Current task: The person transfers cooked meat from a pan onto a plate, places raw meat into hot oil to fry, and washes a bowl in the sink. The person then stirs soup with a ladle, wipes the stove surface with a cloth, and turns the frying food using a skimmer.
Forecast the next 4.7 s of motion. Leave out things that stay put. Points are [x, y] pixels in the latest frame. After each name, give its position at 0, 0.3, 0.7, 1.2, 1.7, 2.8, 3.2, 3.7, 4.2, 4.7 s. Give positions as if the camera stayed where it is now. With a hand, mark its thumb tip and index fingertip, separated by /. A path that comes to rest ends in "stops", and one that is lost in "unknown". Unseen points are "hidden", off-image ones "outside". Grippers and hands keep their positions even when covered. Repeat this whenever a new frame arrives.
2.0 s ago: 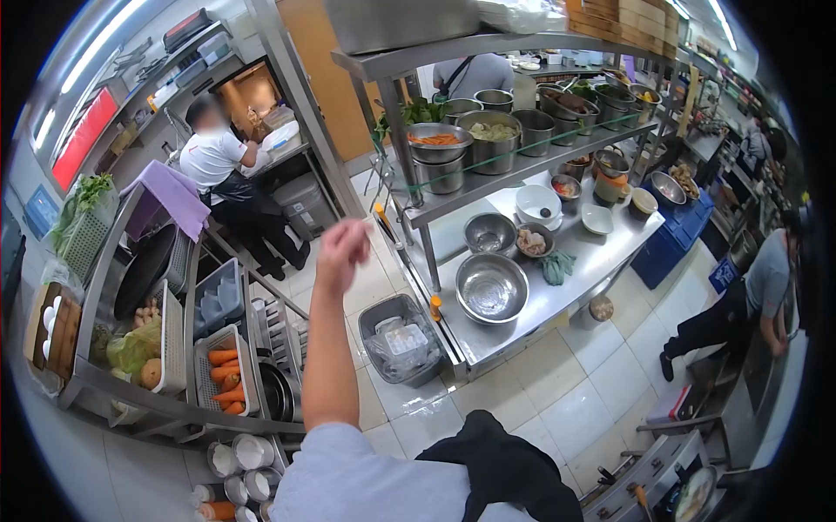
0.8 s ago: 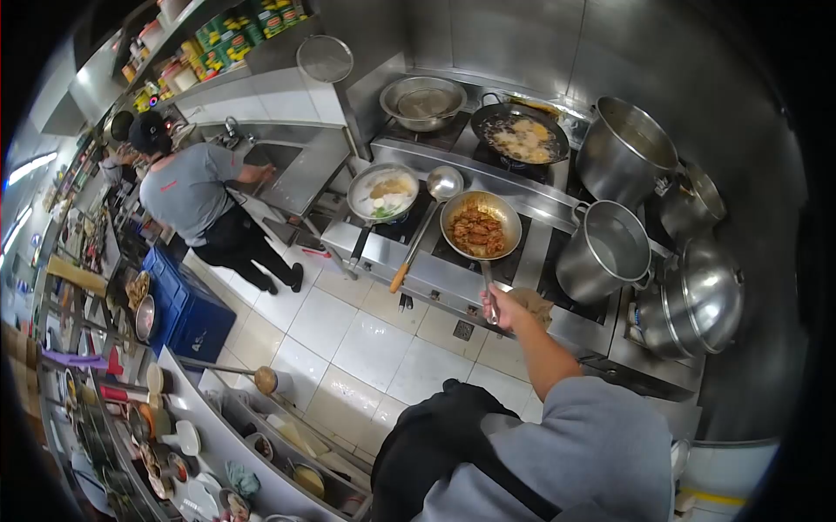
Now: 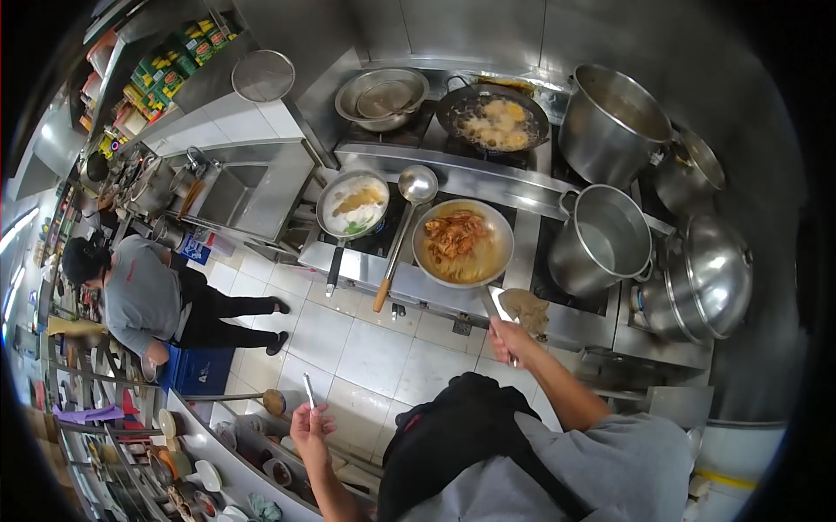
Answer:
steel frying pan: [462, 243] [449, 218] [449, 221] [453, 216] [450, 212] [369, 293] [269, 406] [210, 457] [192, 446] [176, 439]
small metal tongs: [310, 393] [319, 389] [339, 396] [350, 388] [358, 392] [322, 353] [242, 441] [196, 492] [189, 473] [184, 456]
browned cooked meat pieces: [456, 235] [449, 202] [449, 231] [452, 213] [451, 221] [371, 291] [269, 400] [209, 455] [190, 442] [174, 436]
left hand: [315, 407]/[314, 403] [321, 402]/[321, 399] [339, 408]/[339, 406] [350, 402]/[349, 399] [358, 404]/[353, 397] [320, 367]/[310, 359] [268, 426]/[266, 428] [199, 498]/[200, 496] [188, 478]/[192, 481] [183, 461]/[187, 463]
right hand: [490, 306]/[491, 323] [470, 282]/[470, 298] [462, 288]/[469, 297] [464, 284]/[473, 294] [463, 289]/[472, 294] [471, 365]/[475, 357] [370, 415]/[372, 406] [254, 450]/[255, 443] [219, 439]/[219, 433] [192, 407]/[192, 402]

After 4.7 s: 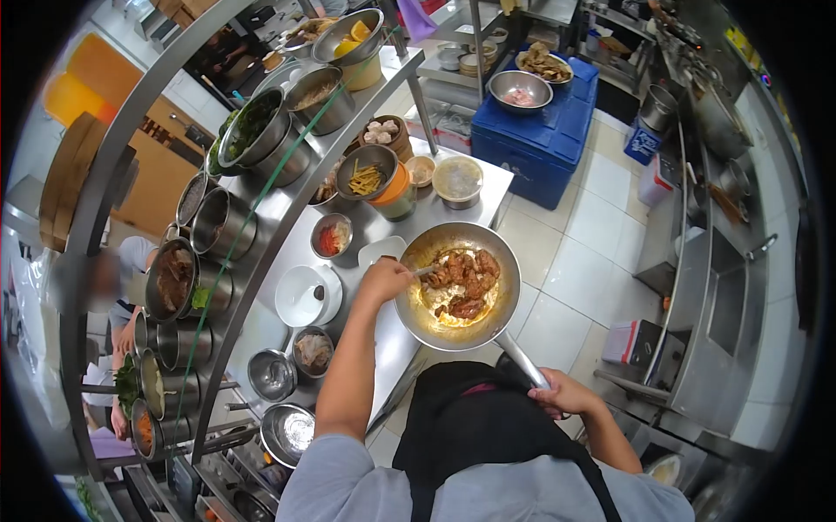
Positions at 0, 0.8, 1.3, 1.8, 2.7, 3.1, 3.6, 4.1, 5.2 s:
steel frying pan: [457, 286] [460, 263] [441, 272] [463, 272] [461, 274] [478, 271] [480, 277] [468, 278] [458, 280]
small metal tongs: [421, 271] [376, 250] [425, 261] [364, 266] hidden hidden hidden [450, 286] [460, 284]
browned cooked meat pieces: [464, 281] [467, 262] [450, 266] [470, 271] [464, 274] [482, 270] [486, 274] [473, 270] [471, 279]
left hand: [411, 272]/[407, 272] [373, 252]/[366, 253] [415, 260]/[410, 258] [353, 260]/[345, 256] [410, 287]/[407, 286] [371, 280]/[372, 277] [373, 285]/[375, 273] [438, 285]/[430, 285] [459, 290]/[449, 285]
right hand: [532, 392]/[538, 387] [530, 367]/[532, 361] [521, 375]/[525, 371] [528, 379]/[534, 374] [529, 380]/[535, 375] [536, 380]/[540, 373] [538, 386]/[540, 379] [537, 388]/[542, 382] [536, 381]/[542, 379]

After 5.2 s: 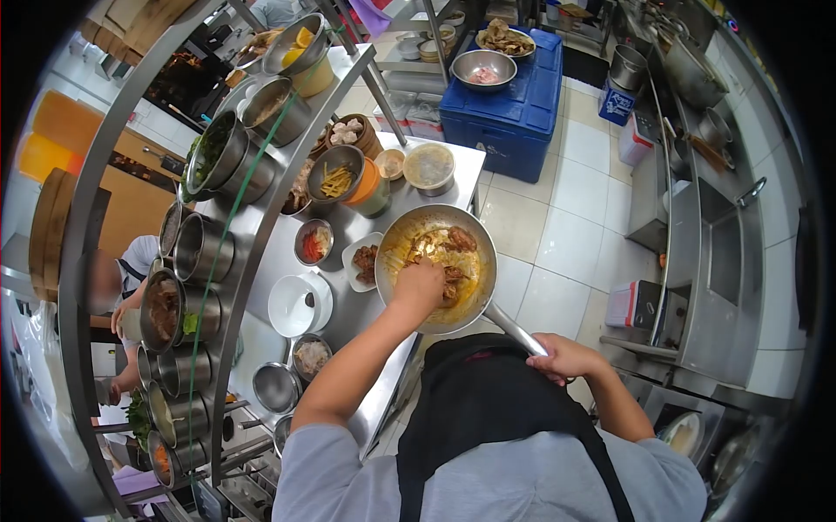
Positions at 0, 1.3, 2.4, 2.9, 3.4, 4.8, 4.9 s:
steel frying pan: [436, 268] [454, 263] [445, 251] [406, 241] [351, 249] [331, 251] [329, 252]
small metal tongs: [441, 271] hidden [344, 277] [355, 236] hidden [348, 258] hidden
browned cooked meat pieces: [452, 265] [465, 245] [371, 266] stops
left hand: [441, 277]/[431, 274] [428, 234]/[427, 222] [333, 278]/[331, 275] [348, 245]/[342, 231] [347, 250]/[343, 236] [345, 266]/[340, 253] [348, 267]/[345, 254]
right hand: [531, 359]/[538, 357] [540, 363]/[546, 359] [529, 353]/[535, 345] [502, 344]/[513, 339] [462, 335]/[475, 324] [444, 325]/[451, 313] [444, 325]/[449, 312]

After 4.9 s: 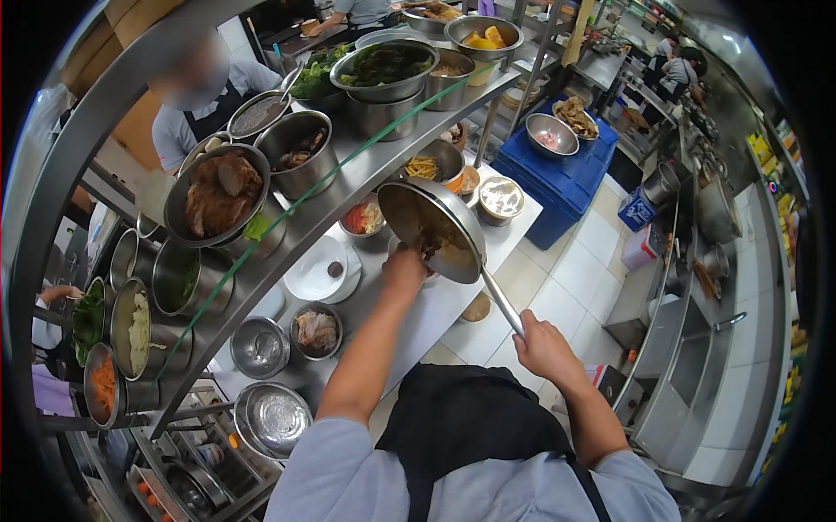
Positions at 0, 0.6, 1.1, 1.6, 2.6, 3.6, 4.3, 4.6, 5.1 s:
steel frying pan: [432, 230] [434, 227] [429, 227] [434, 226] [560, 228] [682, 341] [676, 364] stops
small metal tongs: hidden hidden hidden hidden [426, 262] [706, 302] hidden hidden hidden
left hand: [417, 253]/[417, 239] [421, 251]/[416, 238] [421, 248]/[420, 236] [412, 249]/[411, 242] [425, 266]/[412, 254] [705, 299]/[704, 295] [696, 337]/[695, 337] [683, 344]/[680, 342] [619, 437]/[615, 436]
right hand: [520, 336]/[529, 325] [521, 332]/[530, 321] [521, 332]/[528, 321] [527, 333]/[535, 321] [613, 336]/[616, 330] [667, 366]/[664, 370] [584, 408]/[577, 410] [518, 348]/[519, 345] [496, 447]/[492, 443]

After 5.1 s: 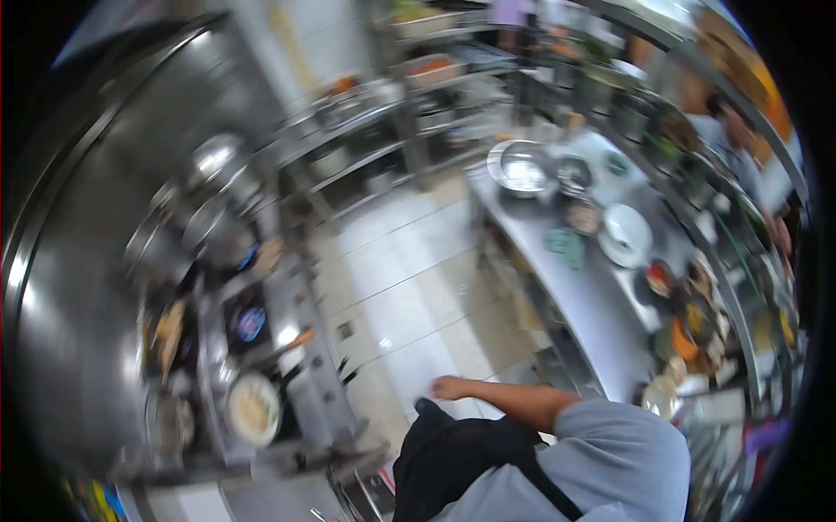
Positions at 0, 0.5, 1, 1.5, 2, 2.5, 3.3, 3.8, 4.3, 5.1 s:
small steel bowl of raw meat: [583, 217] [583, 217] [588, 215] [568, 194] [554, 196] [559, 199] [501, 138] [334, 170] [290, 195] [241, 205]
left hand: [332, 507]/[334, 503] [407, 164]/[407, 163] [531, 38]/[529, 41] [546, 50]/[547, 47] [542, 50]/[550, 46] [546, 58]/[554, 55] [385, 240]/[385, 242] [310, 335]/[320, 331] [302, 354]/[306, 358] [134, 379]/[132, 375]
right hand: [436, 393]/[440, 392] [565, 236]/[566, 240] [595, 228]/[593, 229] [584, 207]/[583, 206] [572, 211]/[571, 210] [575, 216]/[573, 214] [526, 138]/[517, 141] [351, 160]/[346, 166] [297, 178]/[300, 187] [250, 188]/[247, 193]

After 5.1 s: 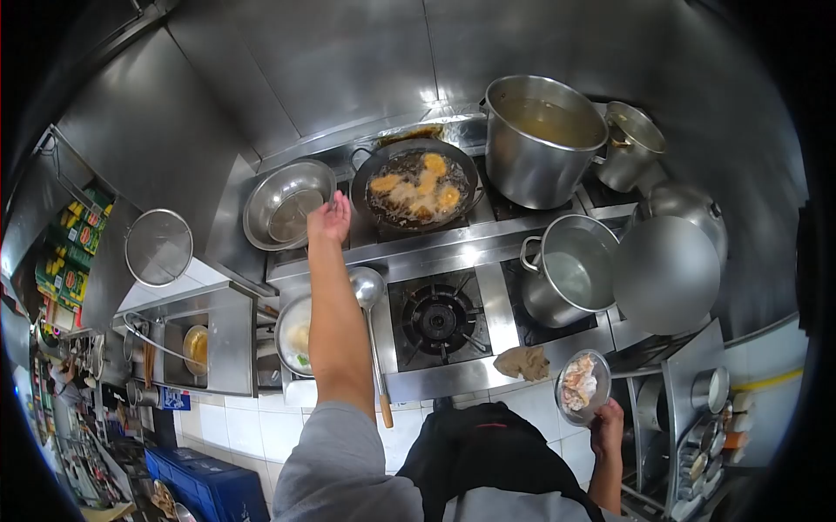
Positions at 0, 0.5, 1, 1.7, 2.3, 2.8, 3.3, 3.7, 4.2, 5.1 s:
small steel bowl of raw meat: [583, 386] [566, 390] [556, 392] [503, 331] stops
mesh skimmer with handle: [295, 215] [351, 153] [407, 155] [420, 160] [440, 156] [431, 157] [419, 154] [419, 154] [421, 158] [425, 164]
left hand: [325, 200]/[331, 194] [367, 223]/[372, 220] [414, 197]/[419, 199] [421, 206]/[428, 206] [429, 211]/[433, 211] [423, 215]/[426, 215] [412, 215]/[413, 216] [411, 215]/[414, 214] [413, 208]/[417, 207] [410, 233]/[416, 235]
right hand: [599, 406]/[596, 398] [584, 410]/[581, 405] [576, 407]/[574, 407] [515, 354]/[511, 356] [463, 386]/[472, 378] [463, 386]/[469, 382] [463, 383]/[470, 374] unknown

